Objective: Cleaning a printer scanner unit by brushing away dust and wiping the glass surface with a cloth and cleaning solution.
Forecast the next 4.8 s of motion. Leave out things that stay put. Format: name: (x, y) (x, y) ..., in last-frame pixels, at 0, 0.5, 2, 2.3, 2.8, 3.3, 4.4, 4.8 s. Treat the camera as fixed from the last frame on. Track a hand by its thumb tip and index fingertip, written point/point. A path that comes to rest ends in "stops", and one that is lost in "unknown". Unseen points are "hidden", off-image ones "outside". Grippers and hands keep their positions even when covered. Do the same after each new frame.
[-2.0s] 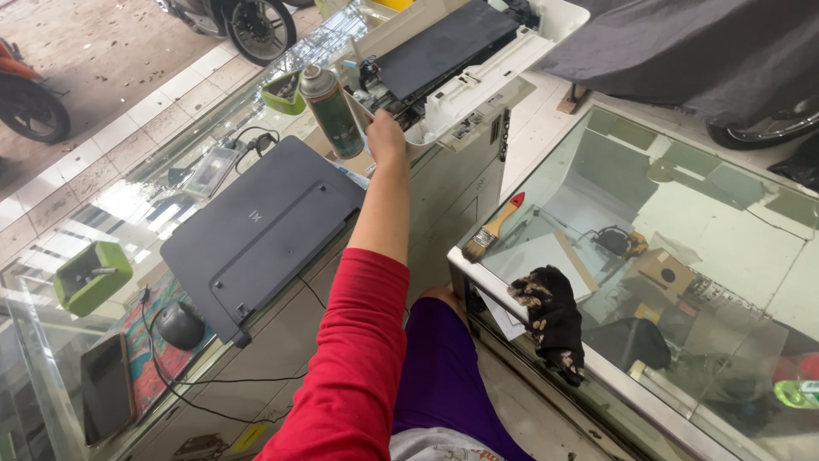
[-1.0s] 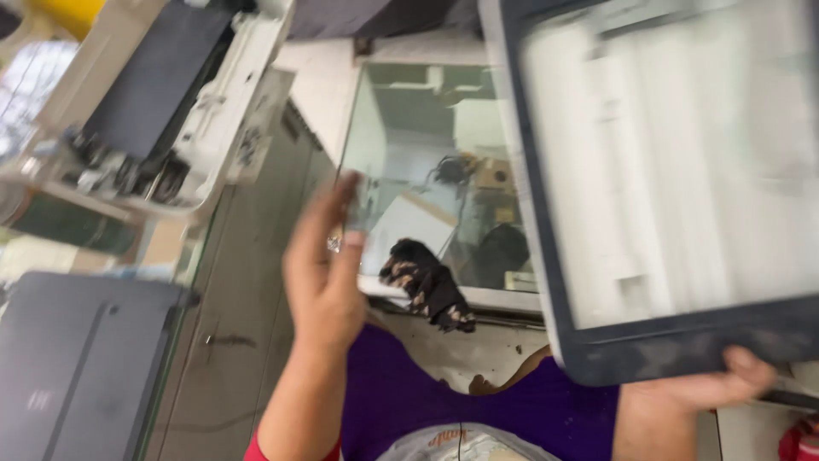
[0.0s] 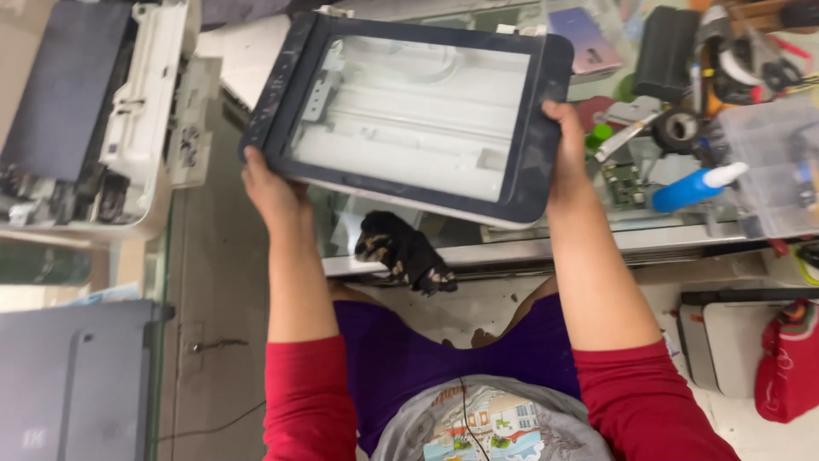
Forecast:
dark-framed flatbed scanner unit: (407, 118) (410, 132) (420, 153) (430, 144) (438, 147) (433, 150) (455, 165) (449, 171)
red-tipped paintbrush: hidden hidden hidden hidden hidden hidden (301, 202) (259, 224)
black patterned cloth: (403, 252) (403, 252) (403, 252) (403, 252) (403, 252) (510, 279) hidden hidden
small green spray bottle: (596, 138) (596, 138) (608, 111) (597, 103) stops
left hand: (245, 144)/(256, 150) (257, 155)/(259, 175) (300, 221)/(287, 205) (304, 225)/(291, 212) (302, 223)/(290, 213) (305, 235)/(287, 221) (305, 218)/(289, 204) (270, 231)/(260, 235)
right hand: (545, 104)/(529, 109) (556, 96)/(519, 99) (585, 120)/(618, 96) (574, 116)/(614, 91) (437, 306)/(422, 267) (520, 296)/(520, 280) (554, 235)/(593, 167) (553, 246)/(589, 172)

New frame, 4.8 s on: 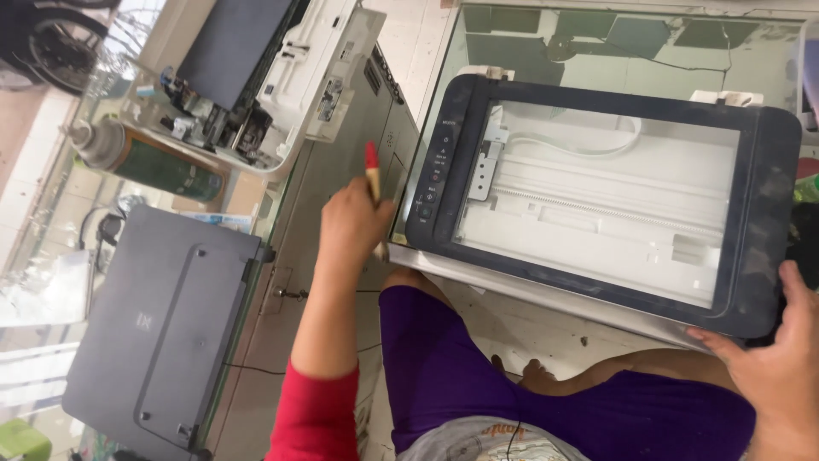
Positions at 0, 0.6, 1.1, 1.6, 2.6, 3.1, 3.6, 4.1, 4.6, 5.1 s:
dark-framed flatbed scanner unit: (599, 202) (609, 187) stops
red-tipped paintbrush: (375, 192) (451, 62) (413, 135) (457, 113) (506, 225) (591, 309) (628, 260) (644, 243) (736, 276) (789, 209)
left hand: (383, 203)/(373, 204) (454, 71)/(447, 65) (421, 147)/(419, 147) (462, 124)/(466, 120) (507, 228)/(493, 235) (574, 307)/(574, 297) (632, 276)/(647, 270) (668, 258)/(643, 252) (769, 293)/(708, 291) (818, 244)/outside
right hand: (694, 329)/(794, 263) (693, 325)/(740, 307) (737, 344)/(685, 344) (700, 342)/(668, 333) (687, 329)/(708, 323) (689, 321)/(801, 262) (701, 313)/(799, 264) stops

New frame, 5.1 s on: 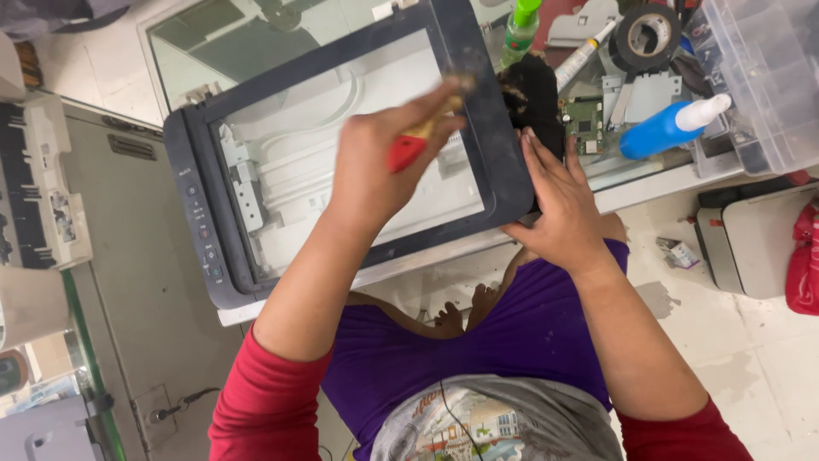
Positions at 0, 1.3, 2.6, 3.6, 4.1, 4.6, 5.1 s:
red-tipped paintbrush: (429, 124) (432, 17) outside outside (240, 20) (200, 53) (137, 70)
left hand: (467, 143)/(471, 127) (449, 49)/(468, 45) outside (320, 12)/(317, 2) (243, 40)/(255, 32) (203, 70)/(216, 62) (143, 72)/(143, 73)

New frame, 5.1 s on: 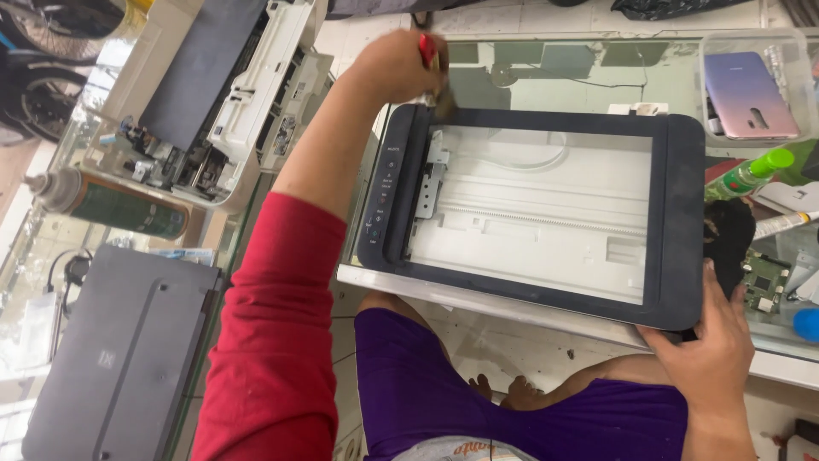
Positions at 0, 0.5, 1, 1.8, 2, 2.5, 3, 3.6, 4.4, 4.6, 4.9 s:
red-tipped paintbrush: (436, 74) (412, 128) (417, 80) (417, 71) (412, 129) (426, 209) (405, 214) (455, 147) (525, 120) (573, 256) (599, 221)
left hand: (439, 77)/(438, 78) (416, 128)/(414, 138) (427, 85)/(422, 101) (441, 77)/(429, 89) (421, 130)/(421, 113) (452, 222)/(419, 230) (426, 199)/(406, 222) (456, 165)/(464, 162) (527, 144)/(541, 157) (592, 254)/(584, 264) (602, 226)/(612, 230)
right hand: (636, 321)/(704, 267) (628, 338)/(732, 271) (629, 334)/(674, 274) (635, 329)/(686, 270) (633, 328)/(689, 270) (632, 327)/(690, 271) (631, 330)/(701, 271) (628, 333)/(719, 265) stops

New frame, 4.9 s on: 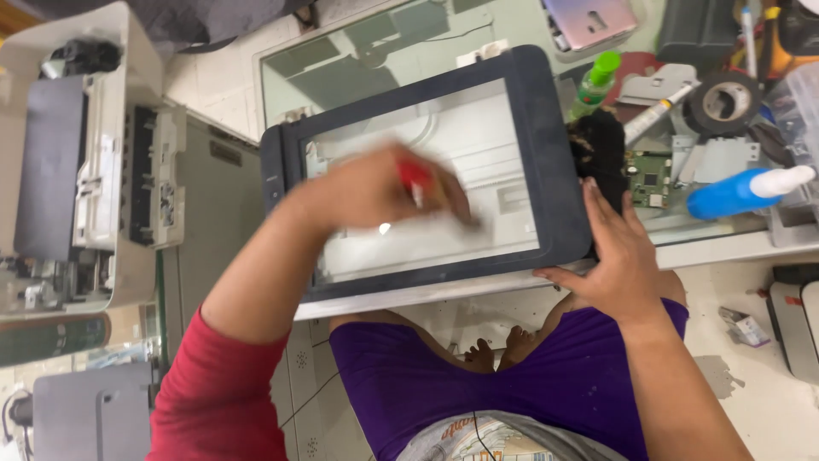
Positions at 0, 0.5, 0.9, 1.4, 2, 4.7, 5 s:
red-tipped paintbrush: (438, 193) (489, 160) (490, 96) (569, 156) (462, 328) (181, 229) (188, 173)
left hand: (444, 196)/(451, 198) (479, 172)/(497, 170) (499, 127)/(509, 121) (582, 148)/(572, 160) (461, 344)/(463, 347) (194, 233)/(199, 241) (195, 176)/(202, 172)
right hand: (535, 280)/(588, 186) (537, 281)/(587, 189) (534, 279)/(588, 186) (536, 281)/(585, 190) (545, 274)/(587, 191) (558, 245)/(566, 200) (537, 257)/(549, 203)

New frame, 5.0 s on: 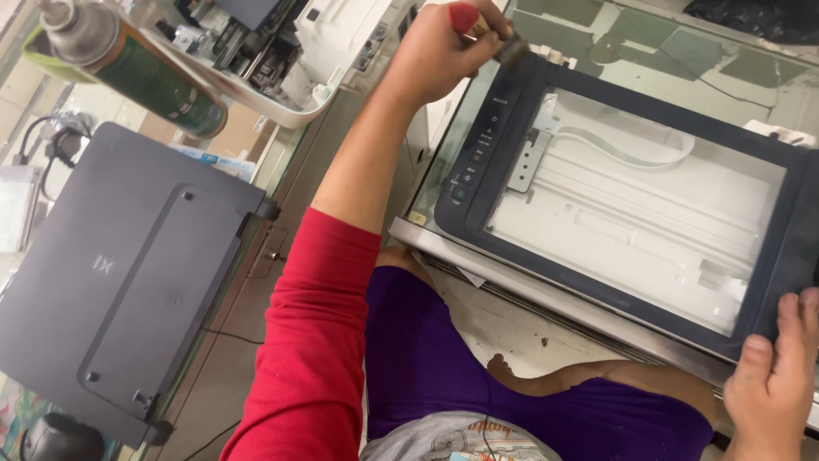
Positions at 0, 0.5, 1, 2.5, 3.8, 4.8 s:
red-tipped paintbrush: (485, 31) outside outside outside outside (552, 177)
left hand: (486, 39)/(502, 41) outside (583, 9)/outside outside outside (577, 182)/(575, 170)
right hand: (757, 339)/(791, 298) (766, 339)/(802, 296) (772, 336)/(806, 293) (711, 352)/outside (715, 353)/outside unknown

